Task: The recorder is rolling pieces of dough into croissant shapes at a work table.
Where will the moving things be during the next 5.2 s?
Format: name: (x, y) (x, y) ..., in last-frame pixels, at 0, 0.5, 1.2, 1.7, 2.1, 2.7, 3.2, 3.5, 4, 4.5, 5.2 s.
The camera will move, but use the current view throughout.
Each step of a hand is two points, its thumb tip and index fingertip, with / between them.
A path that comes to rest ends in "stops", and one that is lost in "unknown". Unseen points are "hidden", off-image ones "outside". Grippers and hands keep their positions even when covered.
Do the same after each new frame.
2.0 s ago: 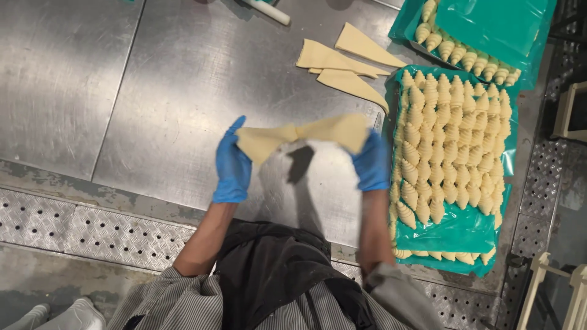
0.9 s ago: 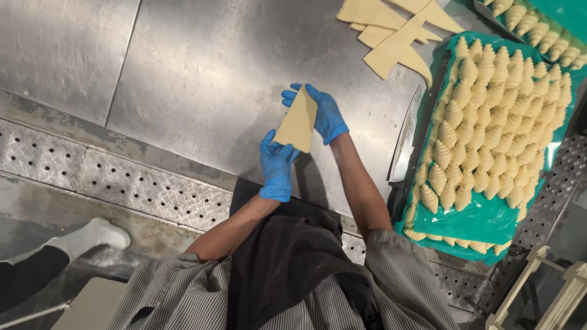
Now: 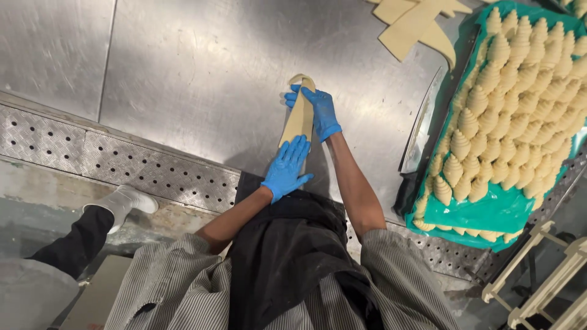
dough triangle for a croissant: (298, 121) (306, 111) (309, 93) (308, 98) (305, 93) (305, 93) (306, 97) (305, 94) (304, 93) stops
left hand: (312, 175)/(307, 141) (314, 178)/(312, 145) (317, 181)/(313, 148) (317, 176)/(313, 146) (295, 164)/(277, 125) (291, 178)/(283, 141) (297, 183)/(293, 142) (298, 183)/(294, 140) (300, 180)/(297, 139) (300, 181)/(297, 140) (300, 176)/(297, 135)
right hand: (302, 88)/(295, 86) (319, 24)/(306, 30) outside outside (309, 141)/(325, 115) (294, 169)/(309, 143) (288, 171)/(301, 144) (288, 167)/(301, 140) (289, 164)/(302, 138) (289, 163)/(299, 135) (291, 158)/(299, 131)

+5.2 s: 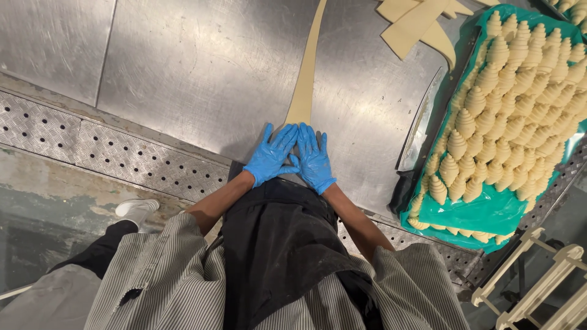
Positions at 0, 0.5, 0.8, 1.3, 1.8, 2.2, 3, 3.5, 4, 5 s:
dough triangle for a croissant: (304, 88) (302, 91) (303, 95) (301, 97) (301, 100) (300, 100) (299, 102) (321, 121) (334, 143) (341, 160)
left hand: (298, 173)/(297, 133) (292, 144)/(297, 124) (290, 139)/(299, 131) (292, 138)/(300, 128) (292, 137)/(296, 126) (291, 136)/(298, 126) (295, 131)/(312, 114) (316, 120)/(322, 108) (326, 147)/(335, 129) (336, 171)/(347, 145)
right hand: (291, 155)/(299, 129) (299, 139)/(298, 132) (298, 139)/(297, 130) (296, 140)/(296, 129) (297, 139)/(296, 126) (297, 137)/(298, 123) (298, 132)/(304, 117) (318, 133)/(333, 88) (333, 158)/(339, 107) (348, 178)/(356, 125)

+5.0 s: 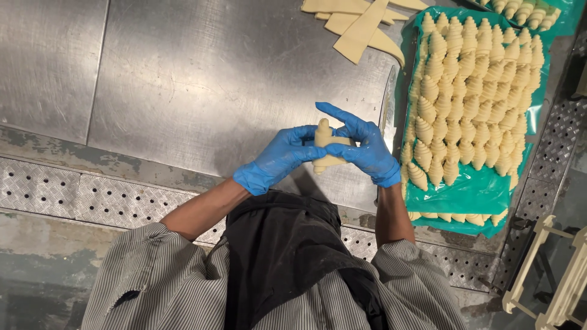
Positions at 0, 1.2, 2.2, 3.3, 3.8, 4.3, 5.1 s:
dough triangle for a croissant: (324, 147) (333, 149) (334, 148) (336, 147) stops
left hand: (320, 152)/(326, 132) (325, 151)/(332, 136) (330, 155)/(338, 136) (330, 153)/(337, 134) (335, 155)/(343, 137) (333, 150)/(342, 135) (339, 157)/(347, 134)
right hand: (330, 151)/(326, 105) (340, 152)/(340, 110) (341, 155)/(343, 112) (345, 155)/(351, 110) (347, 154)/(352, 110) (351, 152)/(359, 109) (352, 151)/(362, 110)

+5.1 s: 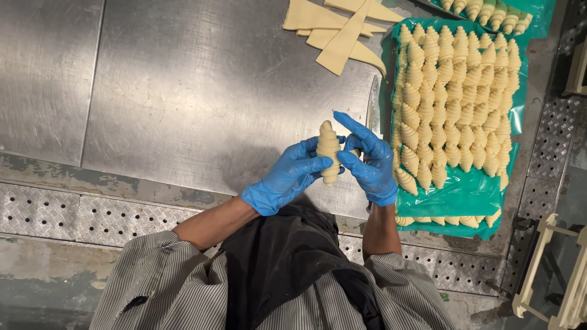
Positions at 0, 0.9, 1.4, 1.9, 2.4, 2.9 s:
dough triangle for a croissant: (328, 152) (334, 152) (331, 151) (334, 151) (334, 152) (341, 155)
left hand: (327, 162)/(335, 140) (327, 158)/(337, 139) (327, 156)/(334, 137) (329, 158)/(338, 138) (333, 160)/(339, 139) (339, 163)/(344, 145)
right hand: (339, 156)/(345, 116) (341, 154)/(349, 116) (342, 155)/(351, 115) (343, 152)/(355, 113) (346, 150)/(359, 113) (353, 151)/(370, 116)

